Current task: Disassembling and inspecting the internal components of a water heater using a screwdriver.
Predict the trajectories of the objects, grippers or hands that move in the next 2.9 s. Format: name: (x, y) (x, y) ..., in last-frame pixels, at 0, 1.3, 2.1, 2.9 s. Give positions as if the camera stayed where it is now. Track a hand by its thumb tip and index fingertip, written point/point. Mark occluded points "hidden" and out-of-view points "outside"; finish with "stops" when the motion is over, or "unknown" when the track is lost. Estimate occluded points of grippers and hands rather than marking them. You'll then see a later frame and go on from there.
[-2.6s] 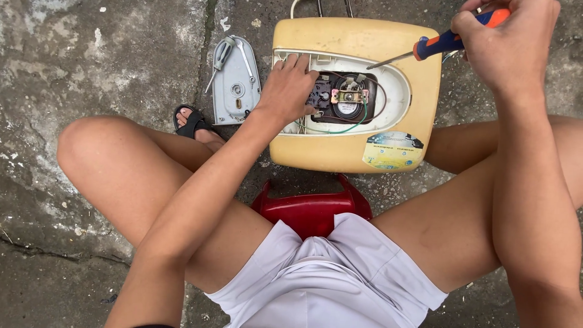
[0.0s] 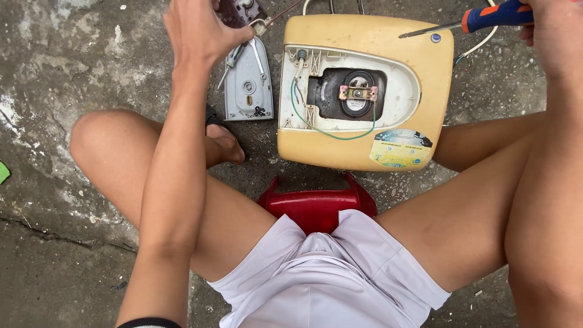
blue and orange screwdriver: (481, 19) (429, 39) (425, 50) (429, 14)
dark thermostat block with wires: (239, 11) (240, 75) (236, 81) hidden
left hand: (247, 33)/(216, 8) (252, 80)/(231, 78) (260, 66)/(260, 71) (255, 60)/(254, 67)
right hand: outside/(528, 12) (454, 11)/(461, 27) (452, 21)/(454, 36) outside

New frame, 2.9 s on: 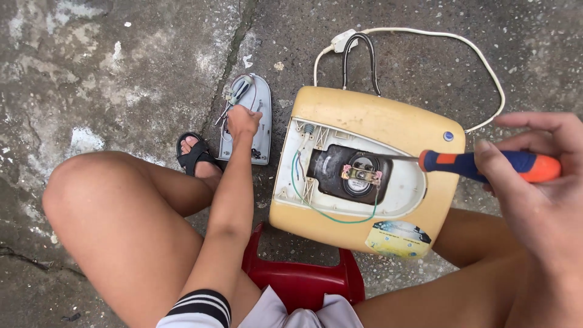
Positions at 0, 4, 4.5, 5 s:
small silver wrench: hidden (316, 191) (365, 189) (366, 157)
left hand: (258, 116)/(256, 124) (314, 238)/(317, 205) (367, 229)/(370, 203) (368, 194)/(370, 180)

